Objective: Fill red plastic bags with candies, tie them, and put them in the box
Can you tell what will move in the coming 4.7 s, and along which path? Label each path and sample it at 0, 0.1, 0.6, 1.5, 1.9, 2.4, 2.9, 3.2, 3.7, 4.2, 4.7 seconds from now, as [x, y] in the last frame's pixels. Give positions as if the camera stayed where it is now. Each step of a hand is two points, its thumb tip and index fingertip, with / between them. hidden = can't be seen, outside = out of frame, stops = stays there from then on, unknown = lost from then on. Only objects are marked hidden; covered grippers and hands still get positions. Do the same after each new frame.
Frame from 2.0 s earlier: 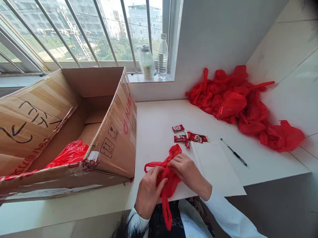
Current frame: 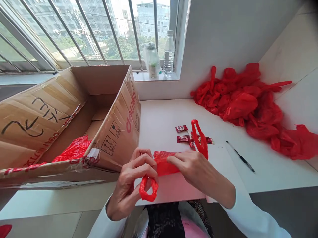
red plastic bag: [165, 164] [166, 168] [170, 163] [183, 166] [180, 176] [183, 176] [182, 174] [189, 175] [178, 176] [181, 172] [179, 174]
left hand: [153, 179]/[157, 187] [149, 181]/[150, 192] [198, 233]/[192, 198] [172, 168]/[170, 162] [164, 175]/[162, 169] [162, 158]/[161, 158] [163, 165]/[165, 155] [174, 171]/[187, 165] [165, 171]/[170, 159] [170, 172]/[170, 151] [160, 169]/[171, 165]
right hand: [179, 166]/[173, 171] [181, 167]/[180, 165] [190, 185]/[191, 175] [182, 160]/[182, 158] [196, 168]/[188, 168] [200, 168]/[189, 172] [189, 171]/[182, 156] [206, 178]/[201, 168] [194, 183]/[194, 185] [193, 149]/[189, 145] [202, 135]/[202, 137]

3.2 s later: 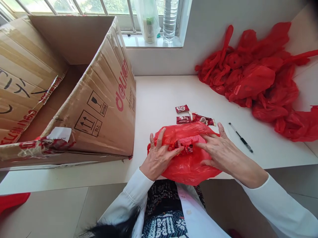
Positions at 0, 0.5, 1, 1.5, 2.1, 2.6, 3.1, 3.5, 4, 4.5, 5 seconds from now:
red plastic bag: [186, 155] [175, 156] [177, 152] [175, 154] [176, 153] [174, 153] [166, 152] [172, 150] [170, 150] [170, 151] [167, 154]
dark red candy packet: [204, 120] [204, 120] [203, 120] [202, 120] [202, 112] stops
left hand: [171, 151]/[184, 146] [161, 151]/[167, 139] [166, 152]/[167, 132] [156, 150]/[167, 146] [156, 150]/[162, 144] [150, 151]/[148, 138] [135, 161]/[142, 141] [144, 154]/[137, 132] [142, 157]/[134, 136] [141, 159]/[136, 138] [142, 162]/[137, 140]
right hand: [203, 158]/[199, 148] [192, 163]/[191, 164] [192, 129]/[188, 126] [202, 115]/[202, 117] [207, 108]/[208, 108] [195, 128]/[189, 131] [174, 158]/[171, 162] [211, 124]/[207, 122] [194, 130]/[191, 127] [205, 118]/[208, 116] [188, 140]/[181, 131]

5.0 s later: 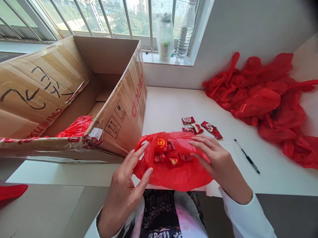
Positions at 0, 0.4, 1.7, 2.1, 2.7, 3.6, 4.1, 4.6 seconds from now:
red plastic bag: [174, 162] [179, 164] [178, 166] [172, 165] [178, 165] [179, 166] [192, 158] [183, 175]
dark red candy packet: [185, 157] [185, 157] [185, 158] [194, 154] [208, 149] [206, 123] stops
left hand: [150, 166]/[148, 145] [150, 171]/[149, 147] [156, 176]/[150, 148] [155, 174]/[149, 148] [155, 171]/[148, 144] [150, 167]/[139, 137] [152, 166]/[149, 132] [152, 186]/[148, 153]
right hand: [194, 151]/[188, 141] [220, 153]/[210, 145] [201, 160]/[197, 159] unknown

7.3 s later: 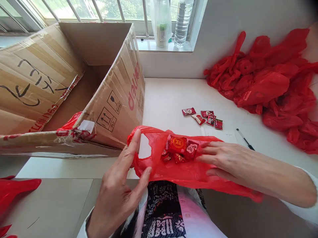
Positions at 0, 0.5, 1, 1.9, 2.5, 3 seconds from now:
red plastic bag: [181, 159] [186, 151] [195, 152] [192, 156] [170, 159] [180, 166]
dark red candy packet: [191, 149] [192, 150] [200, 147] hidden hidden hidden
right hand: [207, 169]/[200, 168] [266, 158]/[244, 157] [270, 128]/[263, 124] [215, 144]/[183, 138] [202, 168]/[200, 176] [177, 139]/[163, 129]

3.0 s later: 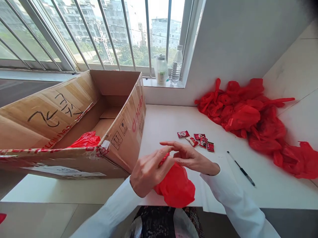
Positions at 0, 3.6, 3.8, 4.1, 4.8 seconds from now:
red plastic bag: [175, 185] [107, 116] stops
red plastic bag: [244, 117] [219, 111] [186, 127] [176, 161] [180, 153]
right hand: [170, 158]/[161, 150] [224, 113]/[224, 111] [193, 133]/[193, 131] [194, 161]/[186, 161] [205, 152]/[201, 150]

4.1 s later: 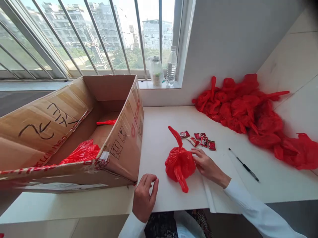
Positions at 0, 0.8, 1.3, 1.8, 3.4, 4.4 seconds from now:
red plastic bag: [179, 164] [183, 156] [179, 163] [179, 164] [175, 168] [179, 173]
left hand: [155, 181]/[158, 184] [157, 153]/[159, 152] [169, 159]/[173, 157] [156, 161]/[159, 162] [163, 176]/[169, 163] [169, 175]/[173, 170]
right hand: [197, 163]/[189, 163] [207, 153]/[204, 150] [196, 156]/[190, 156] [237, 172]/[241, 168] unknown

